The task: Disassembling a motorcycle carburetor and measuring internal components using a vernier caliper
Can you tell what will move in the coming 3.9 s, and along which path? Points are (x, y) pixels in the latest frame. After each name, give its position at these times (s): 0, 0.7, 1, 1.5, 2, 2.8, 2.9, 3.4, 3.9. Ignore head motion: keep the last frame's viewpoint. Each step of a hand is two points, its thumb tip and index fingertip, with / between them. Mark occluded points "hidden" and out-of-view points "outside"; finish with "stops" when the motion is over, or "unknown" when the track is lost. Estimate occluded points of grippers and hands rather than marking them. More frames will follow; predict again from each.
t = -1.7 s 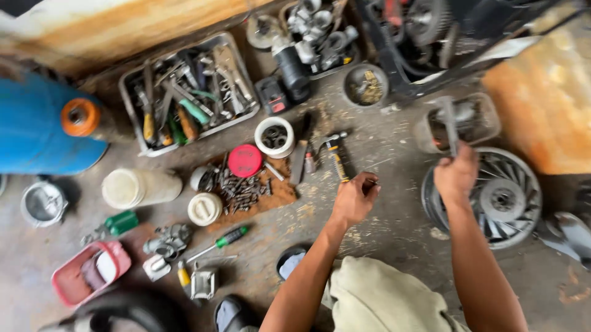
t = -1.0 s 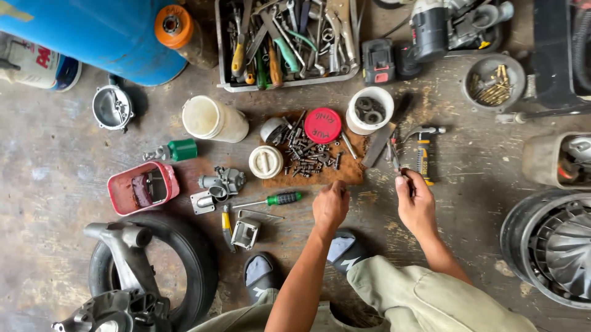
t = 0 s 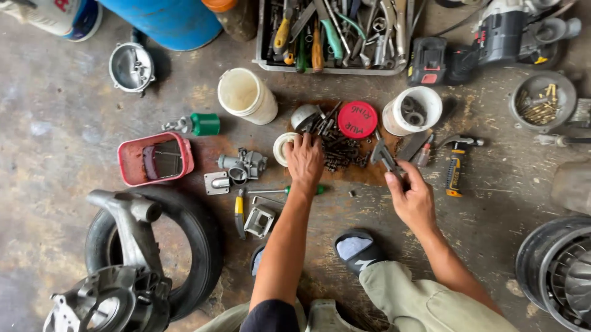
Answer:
steel vernier caliper: (393, 166) (438, 162) (475, 171) (416, 204) (399, 217) (431, 161) (448, 172) (399, 232) (392, 249)
small dark metal sleeve: hidden (340, 151) (361, 167) (329, 197) (324, 195) (280, 181) (277, 173) (265, 229) (270, 260)
left hand: (319, 147)/(317, 142) (342, 152)/(344, 142) (362, 174)/(361, 160) (328, 209)/(324, 184) (322, 206)/(319, 185) (279, 195)/(276, 167) (273, 186)/(273, 157) (249, 241)/(270, 213) (249, 270)/(280, 246)
right hand: (388, 177)/(393, 164) (416, 165)/(434, 144) (444, 170)/(467, 142) (425, 182)/(385, 208) (408, 204)/(363, 219) (412, 183)/(402, 141) (396, 203)/(394, 143) (367, 244)/(339, 241) (363, 264)/(331, 258)

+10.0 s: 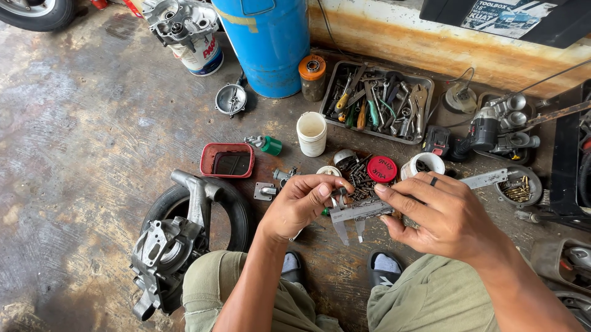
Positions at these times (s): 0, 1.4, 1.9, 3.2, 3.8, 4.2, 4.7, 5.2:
steel vernier caliper: (411, 197) (409, 200) (409, 200) (411, 202) (447, 187) (407, 217) (396, 204) (396, 204)
small dark metal sleeve: (342, 191) (341, 190) (341, 190) (340, 190) (345, 183) (353, 213) (360, 216) (365, 215)
left hand: (331, 188)/(347, 190) (329, 187)/(345, 187) (329, 187)/(344, 187) (329, 187)/(345, 186) (347, 189)/(347, 181) (356, 218)/(354, 210) (362, 224)/(360, 209) (367, 222)/(366, 209)
right hand: (390, 212)/(379, 189) (388, 212)/(379, 191) (389, 212)/(379, 191) (388, 213)/(377, 190) (434, 205)/(422, 183) (390, 227)/(387, 217) (360, 237)/(356, 234) (372, 227)/(371, 214)

